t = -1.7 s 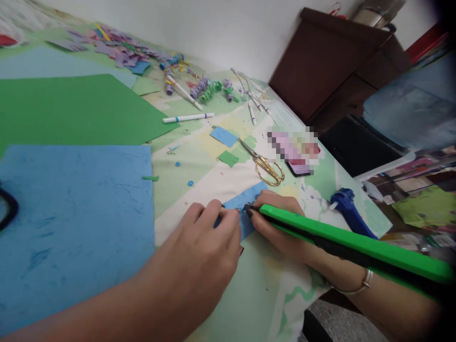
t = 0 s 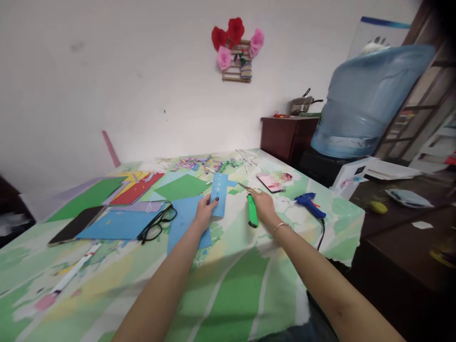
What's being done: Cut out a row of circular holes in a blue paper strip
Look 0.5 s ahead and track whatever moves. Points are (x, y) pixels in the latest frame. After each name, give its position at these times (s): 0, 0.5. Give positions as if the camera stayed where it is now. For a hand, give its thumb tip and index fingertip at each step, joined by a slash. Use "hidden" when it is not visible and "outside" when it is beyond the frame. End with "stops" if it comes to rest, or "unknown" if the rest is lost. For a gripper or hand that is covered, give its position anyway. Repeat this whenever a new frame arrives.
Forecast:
green utility knife: (252, 209) (245, 219)

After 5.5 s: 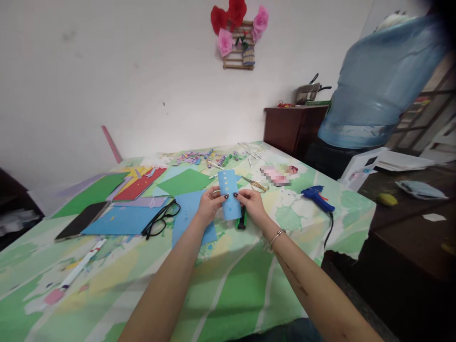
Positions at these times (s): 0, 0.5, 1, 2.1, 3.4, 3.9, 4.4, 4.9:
blue paper strip with holes: (229, 195) (229, 203) stops
green utility knife: (242, 217) (243, 215) (246, 212) (258, 167) (245, 179) (259, 190) stops
right hand: (233, 194)/(232, 190) (238, 202)/(238, 196) (256, 204)/(241, 203) (247, 173)/(247, 169) (234, 182)/(233, 183) (232, 201)/(230, 203) stops

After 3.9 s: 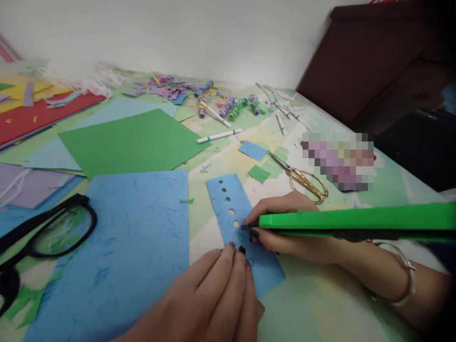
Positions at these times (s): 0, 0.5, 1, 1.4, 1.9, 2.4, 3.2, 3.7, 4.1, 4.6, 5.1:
green utility knife: (346, 222) (344, 213) (344, 223) (343, 224) (347, 228) (346, 244) (351, 208) (344, 216) (343, 220) (344, 226) (349, 237)
left hand: (258, 296)/(253, 275) (256, 294)/(250, 288) (252, 293)/(247, 270) (249, 291)/(247, 273) (252, 289)/(248, 273) (258, 295)/(247, 276) (216, 189)/(213, 173) (219, 195)/(220, 174) (216, 195)/(225, 175) (215, 195)/(225, 180) (214, 195)/(225, 182)
right hand: (252, 231)/(245, 230) (254, 233)/(244, 231) (253, 229)/(243, 231) (254, 230)/(243, 231) (253, 231)/(243, 232) (252, 235)/(241, 234) (256, 233)/(245, 232) (255, 237)/(250, 240) (255, 241)/(251, 238) (254, 237)/(250, 237) (252, 231)/(249, 235)

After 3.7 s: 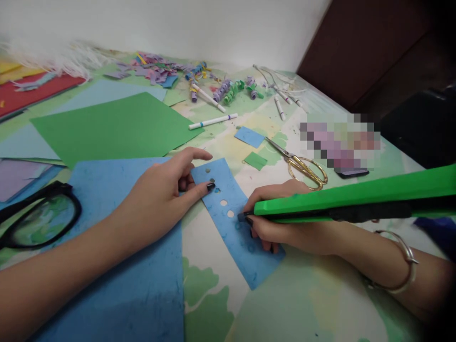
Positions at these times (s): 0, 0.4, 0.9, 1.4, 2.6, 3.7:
blue paper strip with holes: (236, 219) (236, 221) (234, 220) (236, 219) (233, 217) (229, 226)
green utility knife: (346, 201) (344, 205) (345, 212) (350, 222) (352, 216) (346, 227)
left hand: (212, 182)/(214, 161) (209, 183)/(220, 162) (209, 183)/(220, 168) (207, 183)/(219, 170) (198, 193)/(214, 197) (203, 202)/(219, 203)

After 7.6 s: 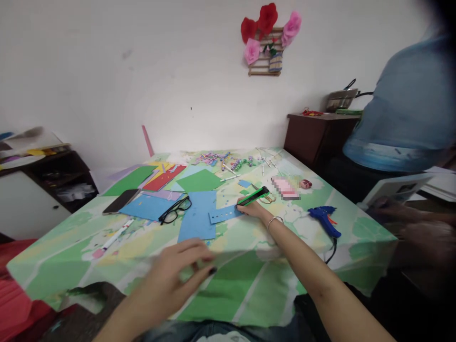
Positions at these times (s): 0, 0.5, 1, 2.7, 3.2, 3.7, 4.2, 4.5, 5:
blue paper strip with holes: (227, 214) (230, 220) (230, 225) (228, 217) (228, 218) (227, 206) (229, 215) stops

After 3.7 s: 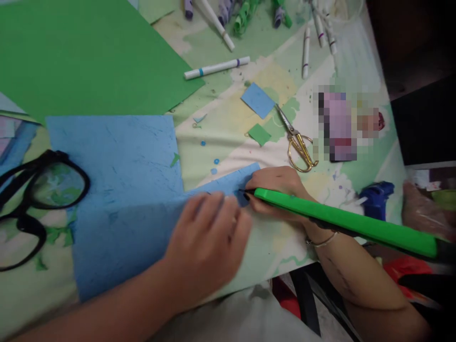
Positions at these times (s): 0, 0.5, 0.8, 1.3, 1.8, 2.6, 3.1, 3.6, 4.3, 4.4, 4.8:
blue paper strip with holes: (217, 188) (220, 209) (220, 209) (220, 209) (224, 213) (226, 215) (226, 214) (226, 214) (243, 219) (245, 219) (242, 209)
green utility knife: (324, 230) (333, 234) (331, 236) (333, 236) (325, 244) (333, 229) (332, 229) (331, 224) (289, 203) (289, 201) (299, 202)
left hand: (241, 224)/(241, 214) (217, 196)/(204, 196) (218, 191)/(204, 194) (219, 192)/(204, 195) (215, 195)/(202, 204) (226, 200)/(238, 193) (228, 202)/(239, 174) (234, 191)/(244, 159) (228, 178)/(227, 164) (231, 179)/(229, 160) (231, 178)/(228, 155)

